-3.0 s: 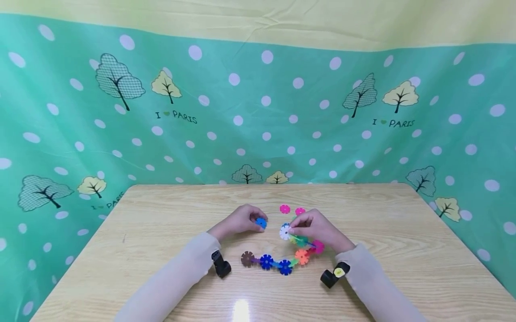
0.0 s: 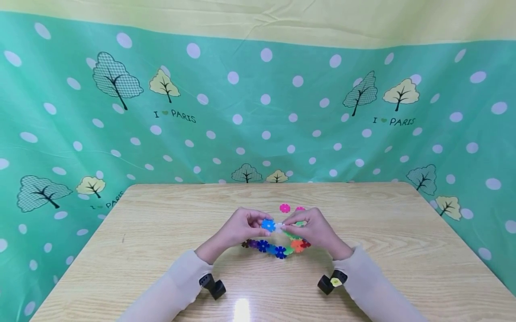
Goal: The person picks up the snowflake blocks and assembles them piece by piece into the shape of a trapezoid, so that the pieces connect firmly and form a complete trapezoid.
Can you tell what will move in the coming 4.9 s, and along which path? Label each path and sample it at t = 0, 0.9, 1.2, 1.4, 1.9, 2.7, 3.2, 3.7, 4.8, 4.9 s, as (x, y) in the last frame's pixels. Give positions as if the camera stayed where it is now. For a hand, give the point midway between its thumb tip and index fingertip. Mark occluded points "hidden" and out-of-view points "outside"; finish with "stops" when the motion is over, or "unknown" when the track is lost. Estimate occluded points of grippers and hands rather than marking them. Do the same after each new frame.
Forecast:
multicolored snowflake block chain: (298, 246) (297, 246) (297, 247) (296, 248) (298, 249) (300, 249) (298, 251) (299, 251) (319, 254) (320, 255)
light blue snowflake block: (268, 225) (268, 225) (268, 226) (270, 227) (271, 229) (273, 230) (276, 229) (274, 231) (297, 233) (298, 233)
left hand: (269, 229) (269, 228) (269, 229) (270, 230) (270, 231) (268, 232) (270, 231) (268, 231) (282, 228) (284, 228)
right hand: (279, 230) (278, 230) (278, 230) (277, 231) (280, 232) (280, 232) (275, 233) (274, 235) (298, 237) (299, 237)

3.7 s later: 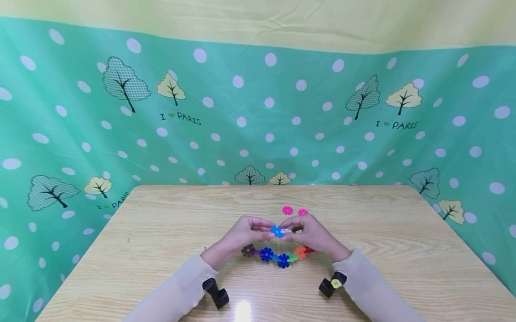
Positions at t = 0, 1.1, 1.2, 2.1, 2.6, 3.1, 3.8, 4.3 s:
multicolored snowflake block chain: (302, 252) (322, 256) (323, 256) (321, 255) (315, 252) (313, 248) stops
light blue snowflake block: (277, 232) (300, 234) (301, 235) (298, 232) (291, 229) (288, 225) stops
light blue snowflake block: hidden (290, 229) (290, 229) (279, 230) (271, 229) (269, 219) (273, 223) (275, 224)
left hand: (271, 232) (285, 229) (287, 229) (279, 233) (269, 231) (267, 221) (270, 224) (272, 226)
right hand: (277, 236) (301, 238) (302, 238) (298, 236) (291, 233) (288, 230) (285, 231) (283, 232)

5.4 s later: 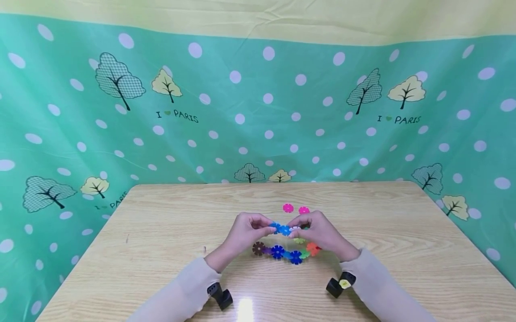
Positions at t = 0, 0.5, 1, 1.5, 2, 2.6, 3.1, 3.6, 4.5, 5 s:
multicolored snowflake block chain: (312, 250) (312, 250) (312, 249) (312, 252) (310, 259) (319, 257) (323, 257) (329, 259) (334, 265) (334, 265)
light blue snowflake block: (285, 230) (285, 231) (285, 231) (285, 231) (286, 230) (295, 232) (302, 234) (309, 236) stops
light blue snowflake block: (276, 228) (275, 228) (277, 229) (276, 228) (278, 228) (287, 230) (291, 233) (301, 233) stops
left hand: (272, 231) (273, 231) (273, 232) (273, 230) (272, 225) (273, 223) (288, 233) (295, 239) (296, 242) (294, 244)
right hand: (284, 235) (285, 235) (284, 235) (284, 234) (282, 234) (292, 234) (296, 237) (306, 238) stops

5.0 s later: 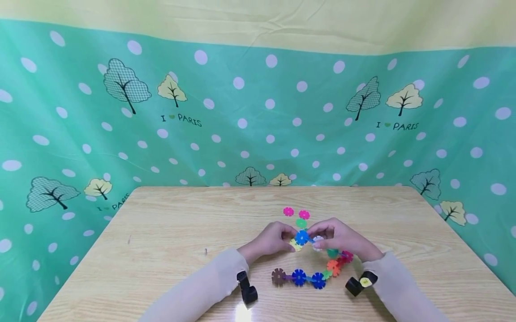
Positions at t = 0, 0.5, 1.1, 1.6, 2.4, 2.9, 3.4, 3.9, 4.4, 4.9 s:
multicolored snowflake block chain: (334, 267) (332, 265) (331, 261) (331, 256) (326, 261) (322, 264) (319, 265) stops
light blue snowflake block: (310, 240) (308, 237) (306, 238) (304, 239) (301, 243) (299, 246) stops
light blue snowflake block: (302, 237) (299, 233) (295, 234) (292, 235) (290, 236) (289, 239) stops
yellow snowflake block: (296, 244) (291, 243) (280, 235) (277, 231) (278, 235) (276, 236) stops
left hand: (295, 246) (289, 247) (279, 238) (275, 234) (277, 237) (276, 239) (275, 243) stops
right hand: (307, 241) (304, 234) (298, 235) (296, 237) (291, 239) (288, 242) stops

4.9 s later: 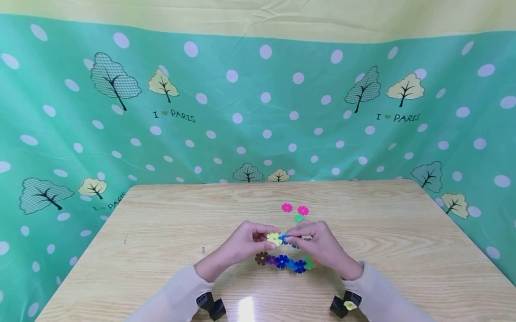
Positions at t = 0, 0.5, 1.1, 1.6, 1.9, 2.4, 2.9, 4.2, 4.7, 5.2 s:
multicolored snowflake block chain: (313, 263) (315, 270) (315, 274) stops
yellow snowflake block: (274, 239) (274, 238) (279, 242) (278, 239) (277, 240) (278, 241) (277, 242) (279, 236) (279, 230) (280, 228)
pink snowflake block: (287, 207) (287, 207) (287, 207) (287, 207) (287, 207) (287, 207) (286, 207) (266, 219) (265, 222) (269, 219)
left hand: (276, 241) (273, 239) (267, 221) (272, 213) (278, 208) (282, 206) (286, 207) (267, 219) stops

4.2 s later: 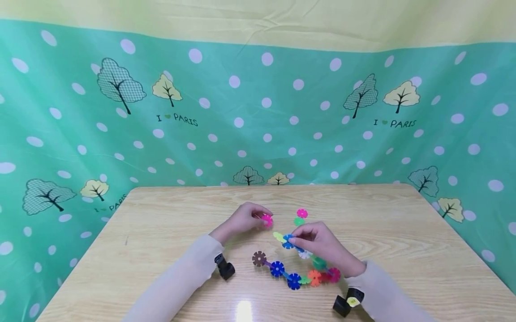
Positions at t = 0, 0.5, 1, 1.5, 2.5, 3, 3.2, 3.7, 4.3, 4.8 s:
pink snowflake block: (267, 221) (266, 223) (270, 220) (275, 220) (276, 221) (273, 221) (274, 221) (274, 220) (278, 221) (280, 222)
left hand: (267, 222) (265, 222) (268, 220) (273, 219) (275, 219) (272, 219) (272, 219) (273, 219) (276, 221) (278, 222)
right hand: (287, 242) (286, 239) (287, 236) (287, 235) (287, 235) (287, 235) (287, 235) (286, 235) (281, 231) (281, 231)

